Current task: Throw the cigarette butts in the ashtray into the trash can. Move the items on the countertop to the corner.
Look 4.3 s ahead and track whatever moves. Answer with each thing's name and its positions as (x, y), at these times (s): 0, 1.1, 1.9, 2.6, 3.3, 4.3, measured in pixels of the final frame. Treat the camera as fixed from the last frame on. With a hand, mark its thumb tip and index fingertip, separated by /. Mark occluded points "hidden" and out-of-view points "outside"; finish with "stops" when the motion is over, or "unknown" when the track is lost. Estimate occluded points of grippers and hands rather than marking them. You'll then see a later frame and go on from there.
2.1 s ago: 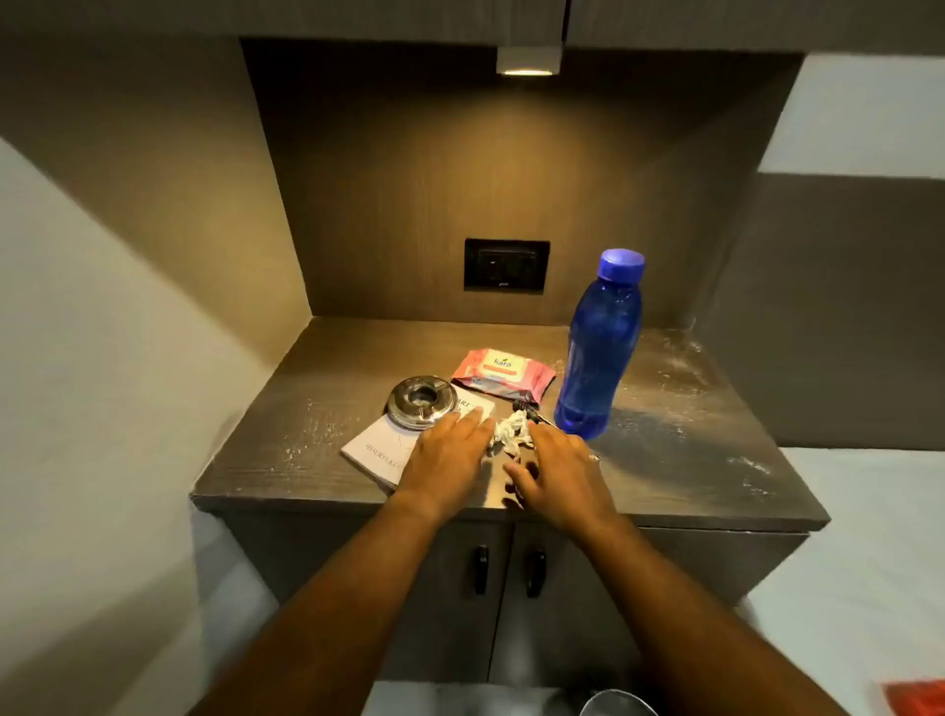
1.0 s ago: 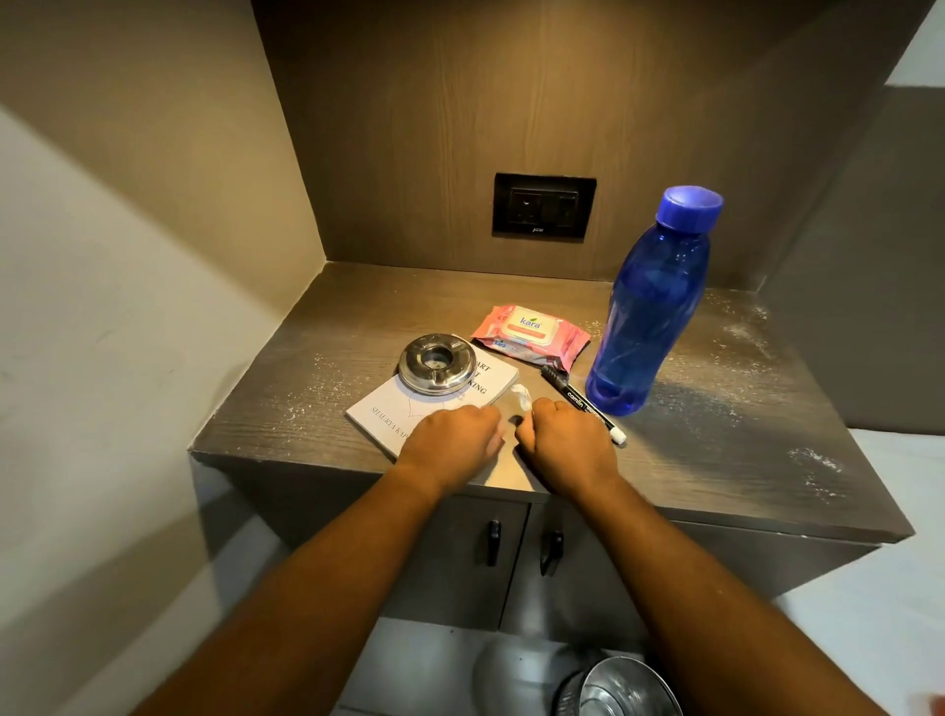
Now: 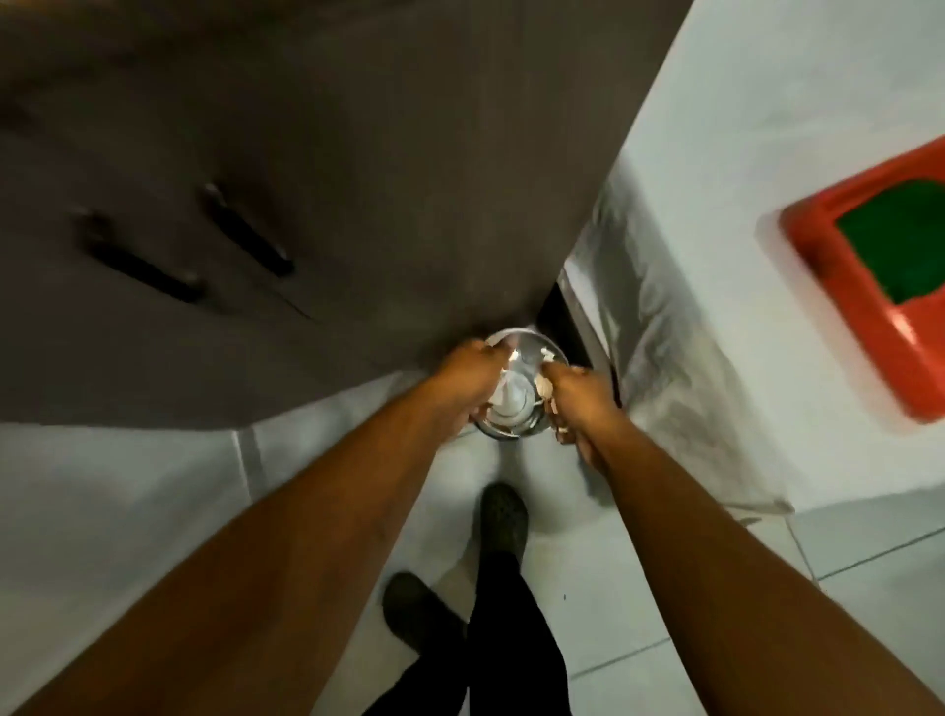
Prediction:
crumpled white paper scraps: (545, 372) (532, 410) hidden hidden hidden hidden
left hand: (511, 337)/(504, 364) (464, 362)/(458, 393) unknown
right hand: (548, 364)/(546, 380) (567, 336)/(544, 366) unknown

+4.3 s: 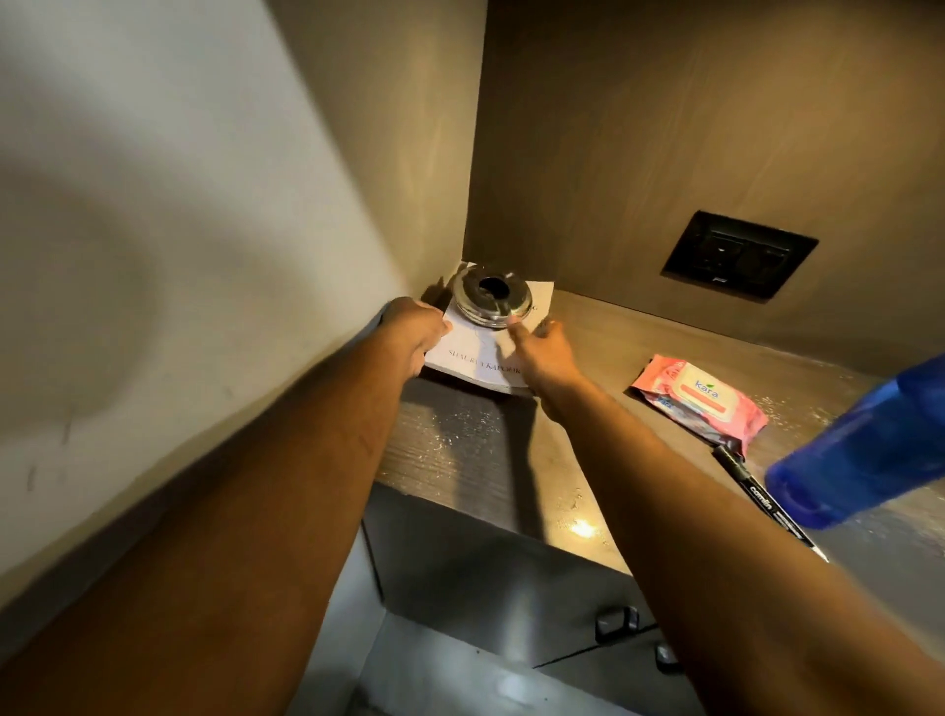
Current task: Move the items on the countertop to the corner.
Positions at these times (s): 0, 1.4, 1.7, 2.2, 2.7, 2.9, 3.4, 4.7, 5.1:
round metal ashtray: (492, 294) (484, 274) stops
pink wet wipes pack: (700, 402) (668, 391) (693, 388) (572, 304) (483, 297) (482, 304) (497, 307) stops
black and white marker: (768, 502) (768, 502) (768, 502) (768, 502) (768, 502) (768, 502) (763, 496) (468, 282) (458, 263)
left hand: (450, 331)/(450, 326) (567, 349)/(554, 340) (662, 388)/(658, 381) (537, 294)/(539, 281) (451, 292)/(450, 305) (453, 325)/(437, 319) (635, 376)/(632, 376) (466, 297)/(453, 303) (486, 298)/(456, 284)
right hand: (507, 317)/(528, 324) (656, 348)/(687, 345) (700, 396)/(726, 414) (596, 289)/(623, 295) (488, 334)/(482, 319) (488, 334)/(484, 323) (723, 440)/(735, 438) (529, 310)/(525, 317) (540, 316)/(536, 324)

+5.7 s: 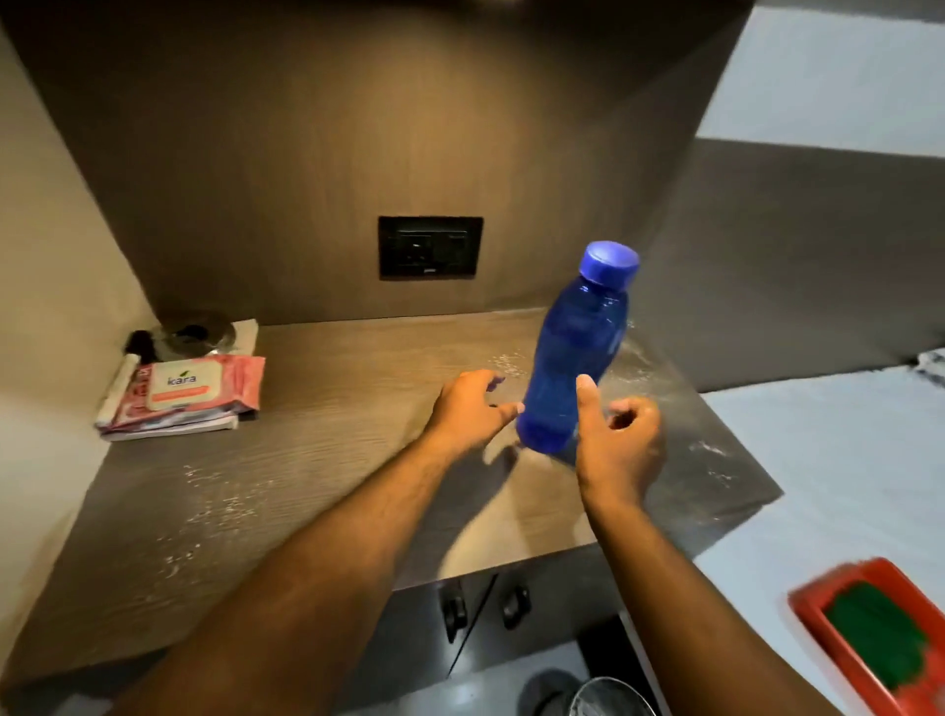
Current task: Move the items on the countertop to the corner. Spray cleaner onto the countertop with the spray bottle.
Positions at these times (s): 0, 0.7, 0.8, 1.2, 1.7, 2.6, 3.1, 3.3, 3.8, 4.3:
blue water bottle: (574, 351) (435, 289) (377, 277) (291, 253) (280, 269) stops
spray bottle with yellow nozzle: hidden hidden hidden hidden hidden outside outside outside outside (757, 642)
left hand: (520, 407)/(501, 378) (420, 371)/(405, 342) (358, 358)/(350, 335) (265, 291)/(275, 292) (247, 254)/(266, 290) (884, 598)/(823, 550) outside outside outside (844, 692)/(746, 619)
right hand: (588, 377)/(604, 407) (401, 308)/(449, 288) (347, 300)/(393, 274) (256, 267)/(311, 248) (290, 289)/(318, 264) outside outside outside outside (679, 544)/(690, 563)

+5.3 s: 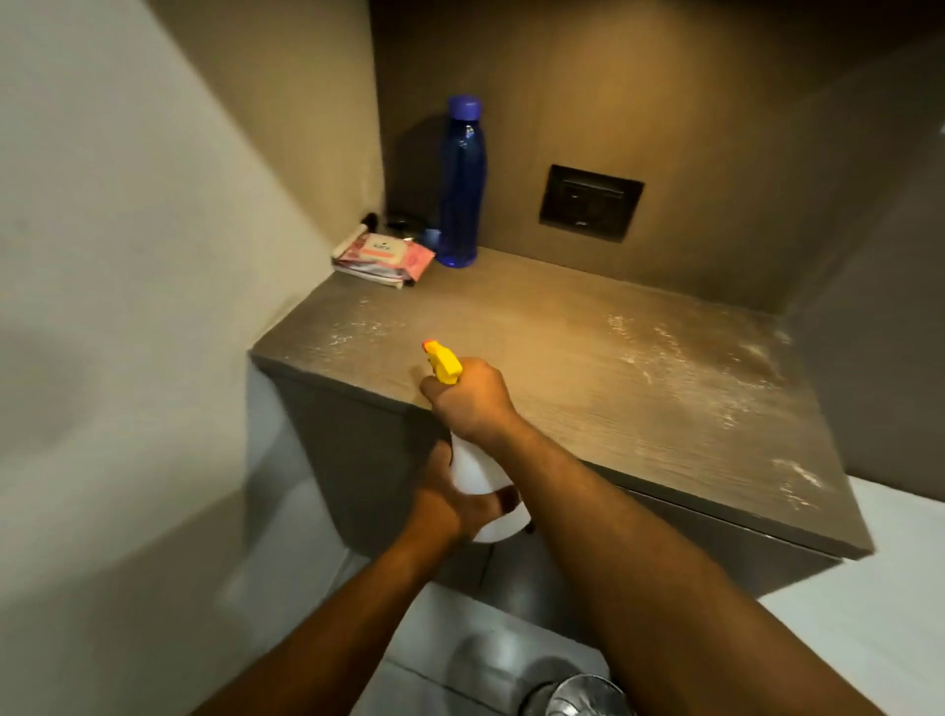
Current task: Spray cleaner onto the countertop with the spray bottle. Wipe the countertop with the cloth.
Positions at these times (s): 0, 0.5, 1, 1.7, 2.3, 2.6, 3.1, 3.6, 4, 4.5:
spray bottle with yellow nozzle: (480, 461) (607, 465) (835, 586) outside outside outside outside hidden hidden hidden
green cleaning cloth: outside outside outside outside outside outside (871, 476) (582, 393) (599, 406) (773, 472)
left hand: (516, 482)/(462, 438) (647, 503)/(603, 436) (906, 661)/(843, 553) outside outside outside (931, 466)/outside (531, 370)/(519, 352) (539, 351)/(526, 337) (541, 350)/(530, 330)
right hand: (419, 377)/(430, 392) (582, 365)/(586, 393) (840, 464)/(829, 479) outside outside outside (917, 469)/(940, 451) (600, 365)/(621, 353) (551, 369)/(606, 352) (729, 434)/(753, 413)

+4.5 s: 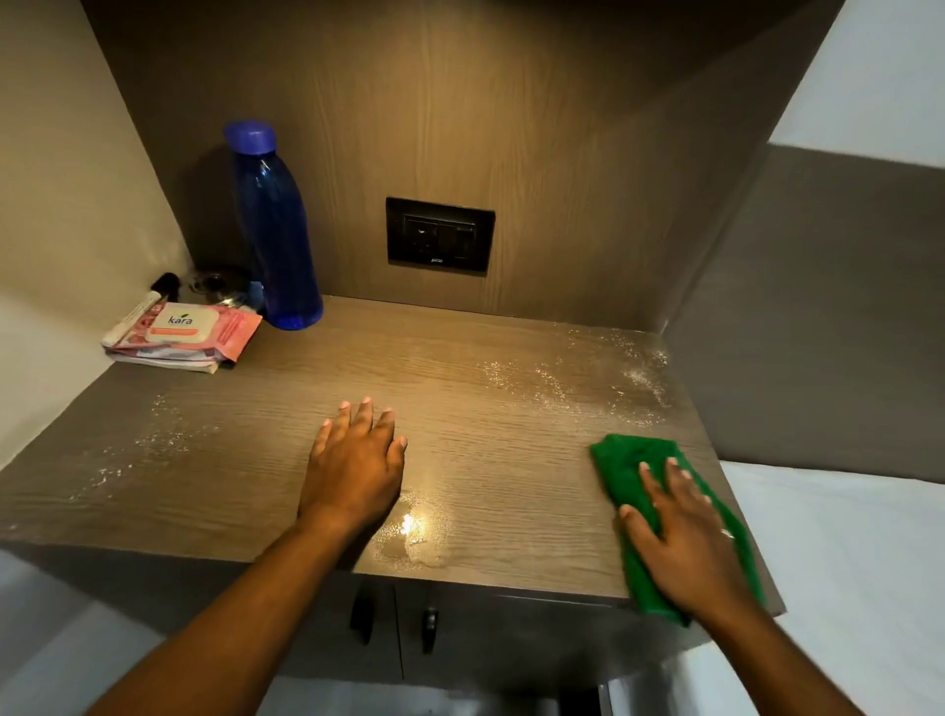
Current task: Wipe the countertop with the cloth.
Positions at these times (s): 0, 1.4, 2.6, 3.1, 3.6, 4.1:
green cleaning cloth: (673, 520) (599, 377) (658, 360) (569, 363) (663, 359) (620, 401)
left hand: (399, 434)/(387, 404) (412, 433)/(391, 395) stops
right hand: (622, 502)/(644, 461) (563, 371)/(569, 340) (623, 343)/(664, 340) (536, 364)/(540, 330) (638, 345)/(677, 341) (588, 396)/(599, 363)

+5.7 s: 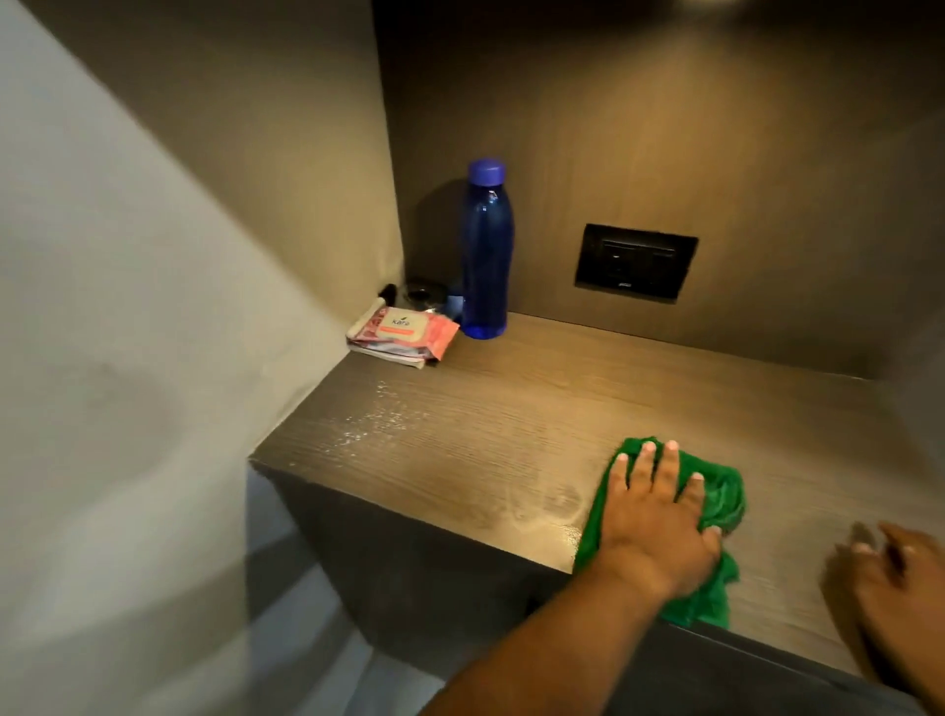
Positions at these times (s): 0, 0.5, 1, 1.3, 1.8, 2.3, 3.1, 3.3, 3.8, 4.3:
green cleaning cloth: (664, 527) (332, 432) (343, 431) (376, 432) (326, 434) (585, 519) (596, 497) (603, 503) (585, 386) (666, 373)
left hand: (714, 527)/(691, 468) (360, 404)/(339, 380) (377, 409)/(363, 386) (410, 410)/(389, 384) (360, 406)/(345, 384) (625, 497)/(608, 452) (641, 476)/(614, 429) (582, 410)/(575, 384) (478, 415)/(471, 388) (479, 415)/(474, 389)
right hand: (822, 560)/(826, 585) (696, 483)/(724, 478) (689, 487)/(726, 466) (684, 486)/(721, 463) (685, 488)/(724, 470) (695, 489)/(729, 465) (704, 486)/(730, 460) (680, 459)/(698, 431) (532, 378)/(533, 353) (617, 364)/(632, 341)

